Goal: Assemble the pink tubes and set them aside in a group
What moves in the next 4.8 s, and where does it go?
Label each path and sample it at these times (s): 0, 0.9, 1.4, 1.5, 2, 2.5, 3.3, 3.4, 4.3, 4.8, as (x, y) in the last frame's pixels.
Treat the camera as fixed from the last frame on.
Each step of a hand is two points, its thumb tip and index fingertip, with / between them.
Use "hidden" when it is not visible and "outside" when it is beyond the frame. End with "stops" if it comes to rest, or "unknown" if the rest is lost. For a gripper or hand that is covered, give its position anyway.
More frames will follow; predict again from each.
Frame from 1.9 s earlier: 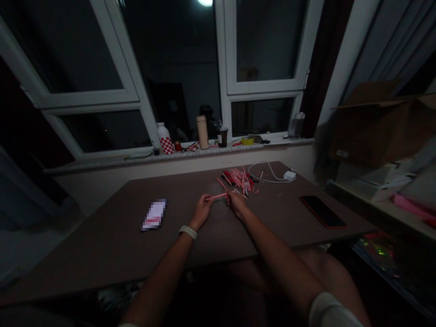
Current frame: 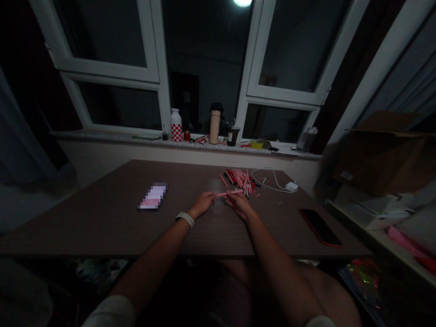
short pink pen barrel tube: (219, 194) (218, 195) (215, 192) (213, 191) (209, 191) (207, 200) hidden hidden hidden hidden
thin white pen refill: hidden hidden (224, 192) (224, 193) (226, 193) (225, 194) (224, 193) (223, 194) (214, 203) (214, 205)
left hand: (218, 193)/(215, 202) (217, 192)/(215, 201) (215, 189)/(214, 197) (214, 188)/(212, 195) (206, 185)/(207, 191) (206, 193)/(205, 201) (217, 195)/(215, 196) (216, 194)/(215, 195) (207, 191)/(206, 196) (207, 195)/(206, 199)

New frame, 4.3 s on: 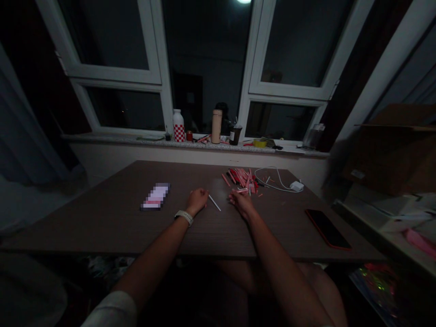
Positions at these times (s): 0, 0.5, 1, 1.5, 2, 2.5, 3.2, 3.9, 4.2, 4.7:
pink pen tube with clicker end: (240, 191) (234, 194) (230, 194) (229, 194) (228, 196) hidden hidden hidden hidden hidden
thin white pen refill: (215, 203) (215, 204) (215, 204) (215, 204) (215, 204) (215, 204) (215, 204) (214, 203) (213, 203) (213, 192)
left hand: (208, 190)/(208, 196) (209, 195)/(208, 199) (209, 195)/(207, 197) (206, 192)/(205, 194) (175, 192)/(173, 195) (175, 199)/(172, 201) (200, 186)/(203, 186) (206, 186)/(207, 187) (208, 188)/(209, 189) (207, 185)/(206, 184)
right hand: (230, 190)/(235, 192) (225, 197)/(234, 188) (228, 197)/(230, 188) (227, 198)/(229, 190) (226, 201)/(227, 193) (227, 200)/(226, 201) (215, 207)/(220, 206) (216, 208)/(220, 204) (214, 209)/(219, 205) (220, 200)/(221, 200)

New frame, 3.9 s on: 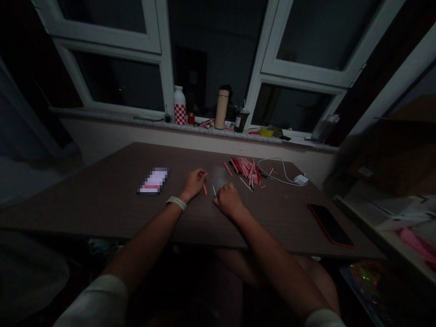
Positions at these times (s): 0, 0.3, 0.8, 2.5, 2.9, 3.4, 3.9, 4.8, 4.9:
thin white pen refill: (215, 192) (213, 192) (214, 180) (224, 183) (224, 182) (225, 178) (224, 179) (215, 177) (215, 177)
left hand: (207, 174)/(207, 175) (208, 176)/(209, 176) (208, 173)/(207, 172) (218, 184)/(216, 183) (219, 186)/(219, 185) (216, 182)/(216, 182) (216, 183)/(216, 182) (209, 179)/(209, 181) (208, 179)/(208, 181)
right hand: (215, 197)/(220, 193) (214, 198)/(219, 194) (221, 189)/(222, 189) (231, 178)/(232, 183) (230, 179)/(231, 183) unknown

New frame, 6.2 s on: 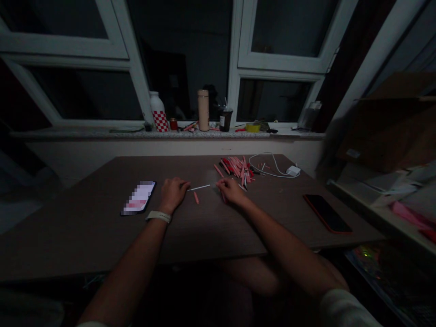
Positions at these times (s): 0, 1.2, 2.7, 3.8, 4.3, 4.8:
thin white pen refill: (200, 187) (207, 186) stops
left hand: (191, 184)/(191, 184) (207, 186)/(207, 184) (210, 189)/(210, 187) (210, 188)/(212, 184) (206, 182)/(205, 184) (206, 184)/(206, 182)

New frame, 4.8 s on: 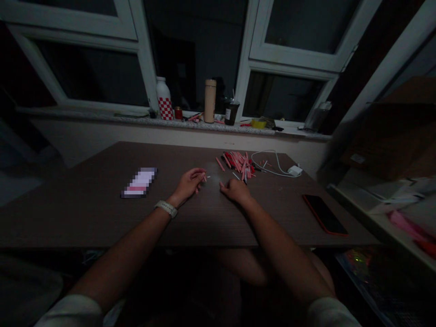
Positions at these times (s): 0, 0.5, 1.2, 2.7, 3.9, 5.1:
short pink pen barrel tube: (197, 191) (197, 191) (197, 191) hidden (202, 179) (193, 174)
pink pen tube with clicker end: (222, 186) (213, 179) (212, 180) (219, 175) (221, 177) (222, 177)
left hand: (206, 174)/(206, 173) (205, 173)/(203, 173) (203, 171)/(200, 172) (200, 185)/(194, 191) (207, 177)/(206, 177) (196, 174)/(194, 177)
right hand: (219, 187)/(228, 191) (218, 179)/(219, 181) (213, 182)/(216, 180) (219, 173)/(222, 171) (218, 179)/(215, 174) (218, 179)/(216, 177)

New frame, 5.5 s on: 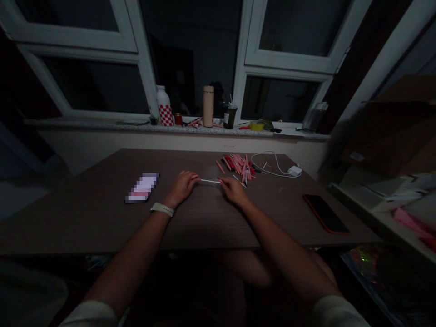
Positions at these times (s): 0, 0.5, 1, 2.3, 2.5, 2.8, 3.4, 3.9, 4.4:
short pink pen barrel tube: (196, 179) (196, 180) (203, 182) (198, 172) (200, 173) (203, 177) (206, 182) (204, 176) (206, 178)
left hand: (199, 179)/(198, 180) (200, 179)/(199, 180) (208, 183)/(206, 181) (194, 167)/(200, 173) (196, 168)/(202, 174) (207, 175)/(207, 179) (210, 179)/(209, 182) (209, 179)/(207, 176) (210, 181)/(205, 173)
right hand: (218, 183)/(216, 179) (218, 185)/(214, 181) (215, 187)/(211, 186) (215, 185)/(211, 184) (214, 186)/(211, 185) (214, 188)/(211, 183) (212, 186)/(212, 185) stops

